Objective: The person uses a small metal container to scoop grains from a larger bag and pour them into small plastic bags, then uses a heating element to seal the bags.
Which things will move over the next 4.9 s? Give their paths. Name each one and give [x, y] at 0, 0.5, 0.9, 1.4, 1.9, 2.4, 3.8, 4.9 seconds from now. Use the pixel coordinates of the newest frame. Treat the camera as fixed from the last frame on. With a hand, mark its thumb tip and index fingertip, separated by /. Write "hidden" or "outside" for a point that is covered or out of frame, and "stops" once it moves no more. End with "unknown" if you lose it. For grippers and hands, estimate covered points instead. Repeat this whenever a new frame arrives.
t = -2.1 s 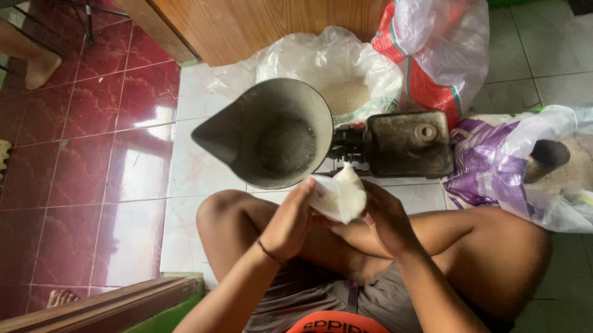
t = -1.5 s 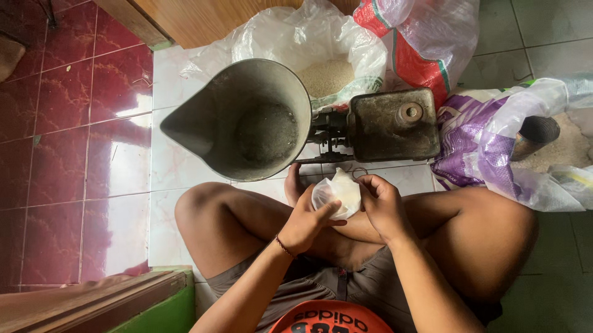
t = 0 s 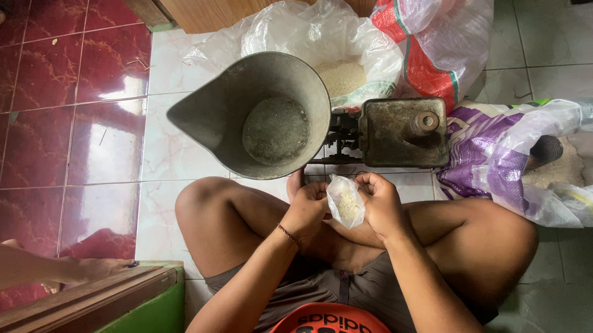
small plastic bag of grains: [346, 202] [339, 190] [344, 191] [337, 188] [340, 188] [339, 188] [363, 184] [379, 155]
left hand: [341, 193]/[336, 193] [331, 181]/[330, 184] [332, 181]/[333, 182] [324, 179]/[327, 180] [326, 181]/[326, 184] [323, 177]/[325, 182] [349, 179]/[358, 126] [387, 173]/[388, 182]
right hand: [351, 183]/[351, 184] [347, 193]/[342, 176] [351, 191]/[354, 177] [348, 193]/[356, 174] [347, 194]/[346, 186] [359, 183]/[358, 181] [409, 171]/[417, 171] [438, 183]/[456, 150]

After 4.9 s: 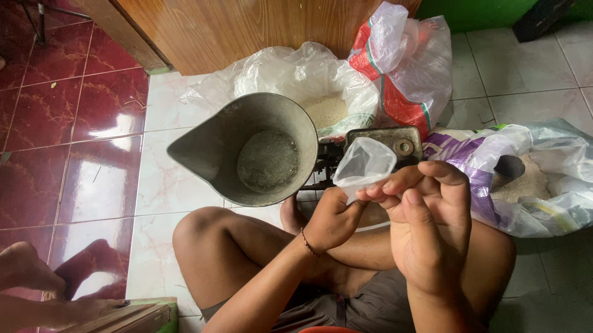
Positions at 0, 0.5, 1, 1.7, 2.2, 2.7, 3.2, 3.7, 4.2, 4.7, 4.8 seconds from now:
small plastic bag of grains: [363, 178] [357, 176] [353, 174] [356, 174] [349, 174] [345, 183] [366, 188] [368, 190] [370, 189] [360, 185] [365, 178]
left hand: [372, 193]/[373, 202] [363, 182]/[358, 206] [361, 179]/[358, 202] [359, 188]/[357, 205] [360, 188]/[356, 205] [345, 187]/[348, 193] [379, 193]/[379, 180] [390, 194]/[382, 173] [382, 196]/[381, 181] [347, 203]/[351, 205] [349, 197]/[353, 204]
right hand: [411, 197]/[421, 169] [402, 178]/[408, 164] [378, 191]/[373, 175] [367, 195]/[360, 181] [371, 201]/[368, 183] [388, 208]/[375, 186] [382, 210]/[390, 183] [383, 196]/[385, 186] [395, 192]/[389, 187] [396, 190]/[393, 183] [400, 190]/[400, 181]

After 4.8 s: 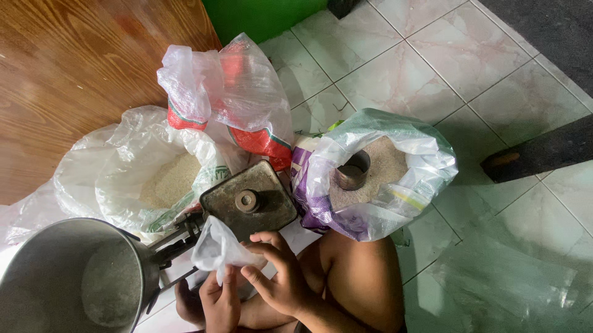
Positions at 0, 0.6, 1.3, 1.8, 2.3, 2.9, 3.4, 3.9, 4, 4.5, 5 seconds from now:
small plastic bag of grains: [225, 253] [226, 295] outside outside outside outside outside outside outside outside outside
left hand: [232, 269]/[242, 271] [249, 302]/[243, 271] outside outside outside outside outside outside outside outside outside
right hand: [245, 268]/[246, 253] [222, 302]/[219, 301] outside outside outside outside outside outside/[117, 329] outside/[121, 327] outside/[141, 321] outside/[146, 316]

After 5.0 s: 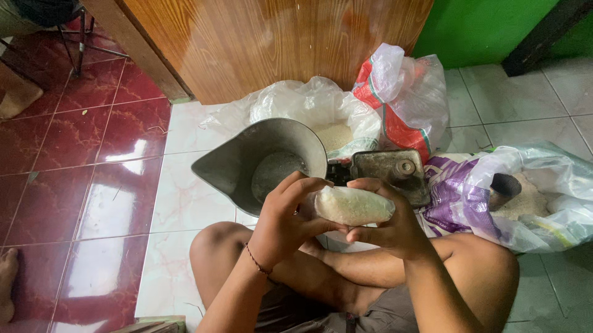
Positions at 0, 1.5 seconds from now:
small plastic bag of grains: [353, 206] [332, 260]
left hand: [345, 226]/[329, 184] [333, 276]/[320, 234]
right hand: [352, 237]/[358, 185] [332, 264]/[331, 239]

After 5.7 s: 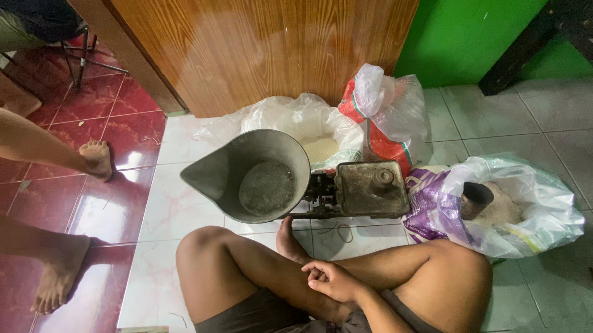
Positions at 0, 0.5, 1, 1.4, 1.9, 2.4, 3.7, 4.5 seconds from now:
right hand: [309, 283]/[303, 273] [310, 284]/[303, 274] [309, 284]/[302, 274] [263, 297]/[254, 287] outside/[146, 326] outside outside outside

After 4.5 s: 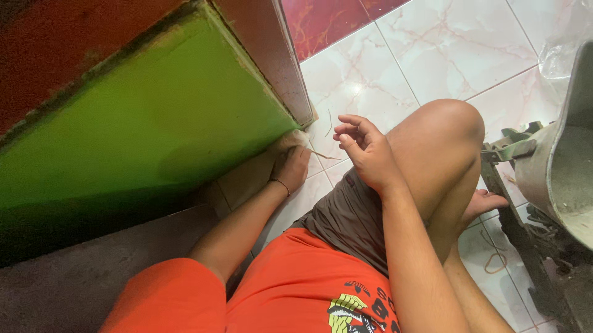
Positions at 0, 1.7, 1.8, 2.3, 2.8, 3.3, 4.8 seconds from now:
empty clear plastic bag: hidden hidden hidden outside outside outside [499, 302]
left hand: [305, 164]/[308, 156] [546, 330]/outside outside [496, 309]/[497, 311] [496, 308]/[494, 308] outside [495, 299]/[486, 283]

